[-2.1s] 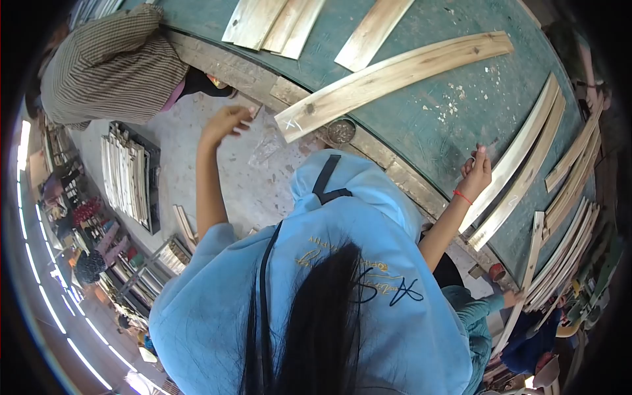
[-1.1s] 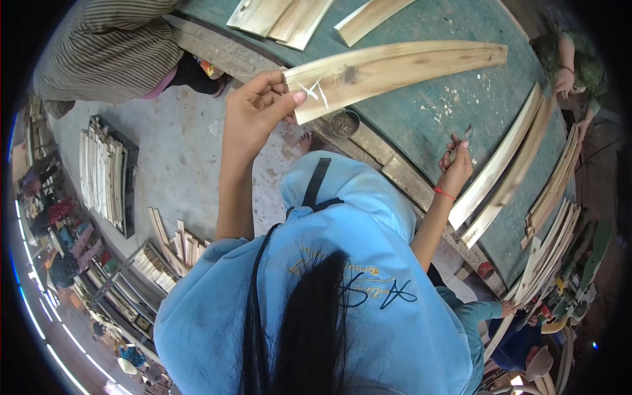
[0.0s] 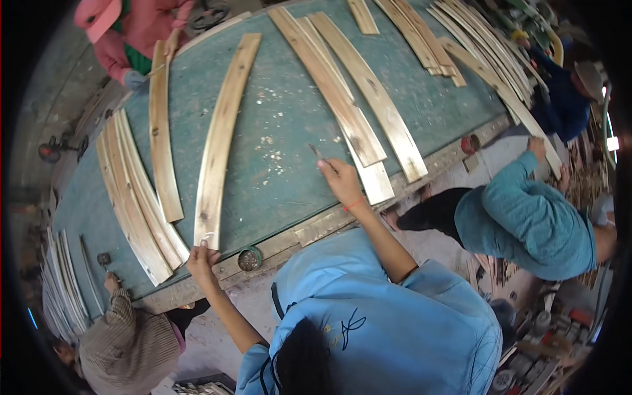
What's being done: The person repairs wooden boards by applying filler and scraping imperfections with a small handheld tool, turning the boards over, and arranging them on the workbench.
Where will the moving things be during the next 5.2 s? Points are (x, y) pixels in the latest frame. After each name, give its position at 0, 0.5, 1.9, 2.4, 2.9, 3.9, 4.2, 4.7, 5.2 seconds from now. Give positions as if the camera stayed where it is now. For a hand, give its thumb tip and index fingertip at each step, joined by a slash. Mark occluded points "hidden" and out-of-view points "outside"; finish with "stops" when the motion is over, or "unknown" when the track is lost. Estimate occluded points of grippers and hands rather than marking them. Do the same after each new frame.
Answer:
small metal scraper tool: (319, 156) (317, 171) (342, 166) (331, 166) (306, 174) (299, 190) (297, 188) stops
curved wooden board marked X: (223, 128) (210, 186) stops
curved wooden board with brown streak: (331, 84) (331, 84) (315, 140) (304, 143) (283, 153) (279, 155) stops
left hand: (202, 241)/(206, 247) (268, 251)/(275, 242) (304, 187)/(316, 188) (298, 173)/(315, 181) (274, 184)/(297, 198) (270, 185)/(290, 199) (267, 190)/(284, 201) stops
right hand: (320, 164)/(324, 167) (310, 184)/(319, 174) (327, 176)/(327, 179) (316, 180)/(315, 181) (316, 182)/(308, 172) (303, 197)/(298, 187) (307, 194)/(303, 185) (305, 197)/(298, 190) (308, 196)/(300, 185)

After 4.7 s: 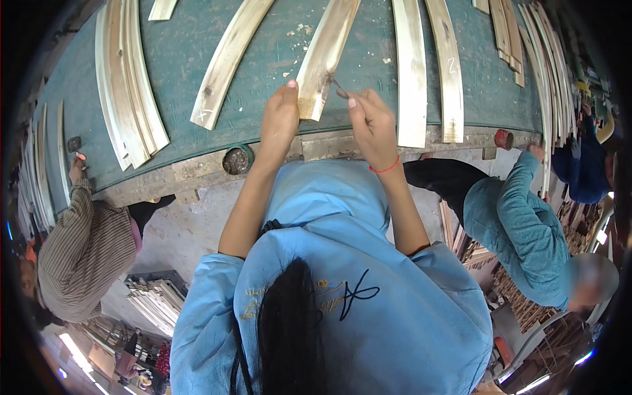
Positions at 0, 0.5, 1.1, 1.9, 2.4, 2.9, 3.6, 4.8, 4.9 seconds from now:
small metal scraper tool: (343, 92) (345, 88) (341, 86) (328, 77) (324, 68) (328, 84) (357, 63) (367, 73) (366, 76)
curved wooden board with brown streak: (329, 44) (331, 42) (333, 29) (332, 20) (320, 16) (278, 39) (290, 62) stops
left hand: (290, 80)/(304, 99) (291, 81)/(308, 102) (288, 81)/(302, 100) (284, 86)/(299, 105) (270, 103)/(289, 119) (201, 187)/(225, 205) (206, 208)/(221, 222) stops
right hand: (347, 107)/(340, 96) (352, 108)/(347, 90) (351, 89)/(347, 89) (336, 86)/(337, 88) (332, 83)/(335, 87) (340, 95)/(336, 98) (364, 74)/(354, 77) (359, 75)/(360, 81) (357, 76)/(359, 82)

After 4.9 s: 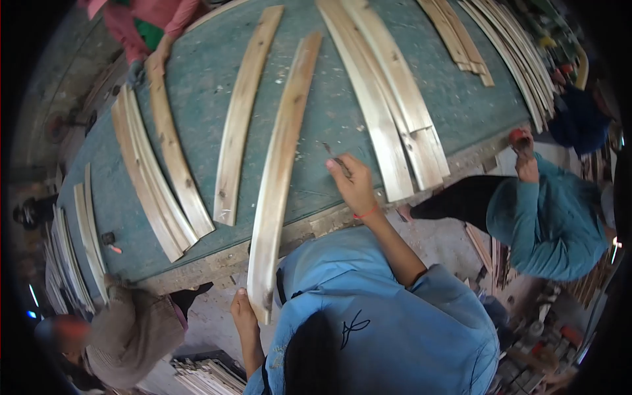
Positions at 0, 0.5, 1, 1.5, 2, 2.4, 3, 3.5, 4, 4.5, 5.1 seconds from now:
small metal scraper tool: (336, 159) (334, 164) (383, 165) (376, 164) (368, 164) (358, 175) (349, 181) (332, 186) (335, 174) (346, 172) (308, 166)
curved wooden board with brown streak: (282, 158) (265, 131) (278, 108) (291, 91) (294, 98) stops
pale wooden board with chalk slash: (370, 99) (370, 99) (365, 80) (367, 86) (351, 87) (329, 117) (326, 121) (314, 110) (325, 116) (320, 129) (297, 110)
left hand: (241, 290)/(252, 297) (248, 257)/(265, 264) (257, 208)/(272, 215) (285, 198)/(275, 198) (310, 193)/(305, 185) (314, 201)/(329, 203) (326, 213)/(336, 206) (308, 224)/(316, 212) (325, 243)/(298, 212) (346, 251)/(293, 208) (311, 238)/(272, 214)
right hand: (328, 163)/(333, 165) (327, 169)/(334, 169) (373, 170)/(385, 166) (383, 171)/(393, 156) (364, 177)/(371, 176) (344, 186)/(340, 185) (337, 189)/(336, 192) (319, 200)/(320, 203) (318, 188)/(323, 189) (328, 180)/(332, 184) (297, 181)/(300, 177)

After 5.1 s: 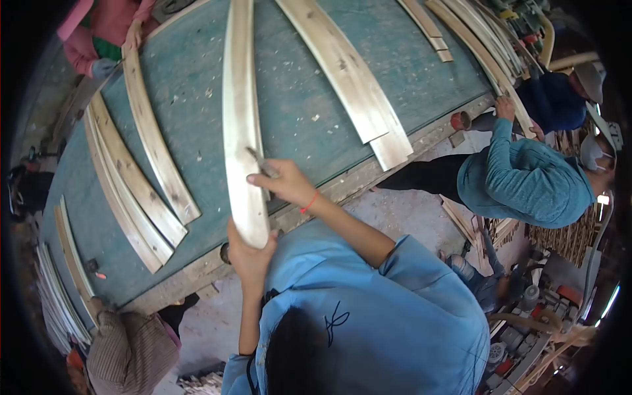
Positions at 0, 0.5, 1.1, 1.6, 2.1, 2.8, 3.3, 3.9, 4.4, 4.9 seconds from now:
small metal scraper tool: (262, 163) (336, 122) (308, 145) (323, 166) (308, 185) (373, 137) (378, 148) (355, 158) (334, 167) (371, 143)
pale wooden board with chalk slash: (240, 109) (223, 106) (222, 95) (236, 135) stops
wooden board with small knots: (334, 59) (311, 48) (287, 70) (278, 97) (264, 117) (215, 128) (214, 121) (221, 109) (231, 96) (238, 91)
knotted wooden board marked 2: (380, 123) (380, 123) (380, 123) (380, 123) (380, 123) (349, 72) (334, 76) (328, 79) (309, 98) (284, 95)
left hand: (275, 234)/(234, 216) (259, 213)/(221, 202) (272, 191)/(248, 178) (282, 193)/(297, 191) (264, 196)/(286, 190) (242, 231)/(227, 214) (254, 212)/(226, 199) (273, 215)/(234, 198) (279, 185)/(253, 169) (265, 181)/(297, 177)
right hand: (252, 179)/(256, 175) (336, 129)/(350, 112) (301, 159)/(314, 142) (306, 180)/(300, 183) (292, 192)/(294, 198) (367, 148)/(395, 126) (361, 153)/(358, 142) (372, 151)/(342, 141) (317, 175)/(322, 167) (358, 138)/(370, 120)

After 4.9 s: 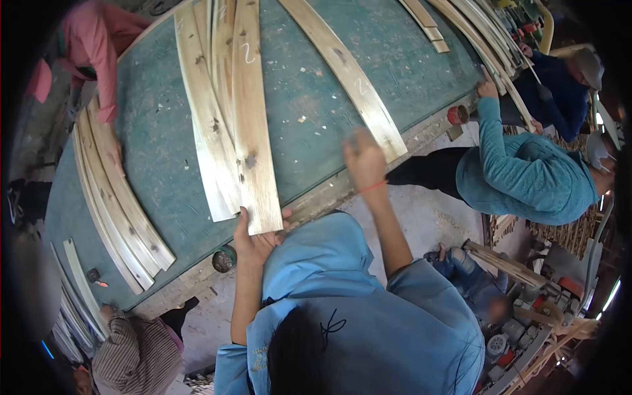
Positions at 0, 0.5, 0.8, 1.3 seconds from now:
small metal scraper tool: (355, 153) (387, 129) (381, 130) (347, 141)
knotted wooden board marked 2: (250, 109) (249, 111) (253, 108) (268, 89)
left hand: (238, 206)/(273, 197) (236, 213)/(276, 207) (239, 207)/(279, 203) (294, 156)/(298, 154)
right hand: (339, 148)/(353, 126) (371, 148)/(408, 126) (370, 150)/(393, 130) (343, 157)/(371, 129)

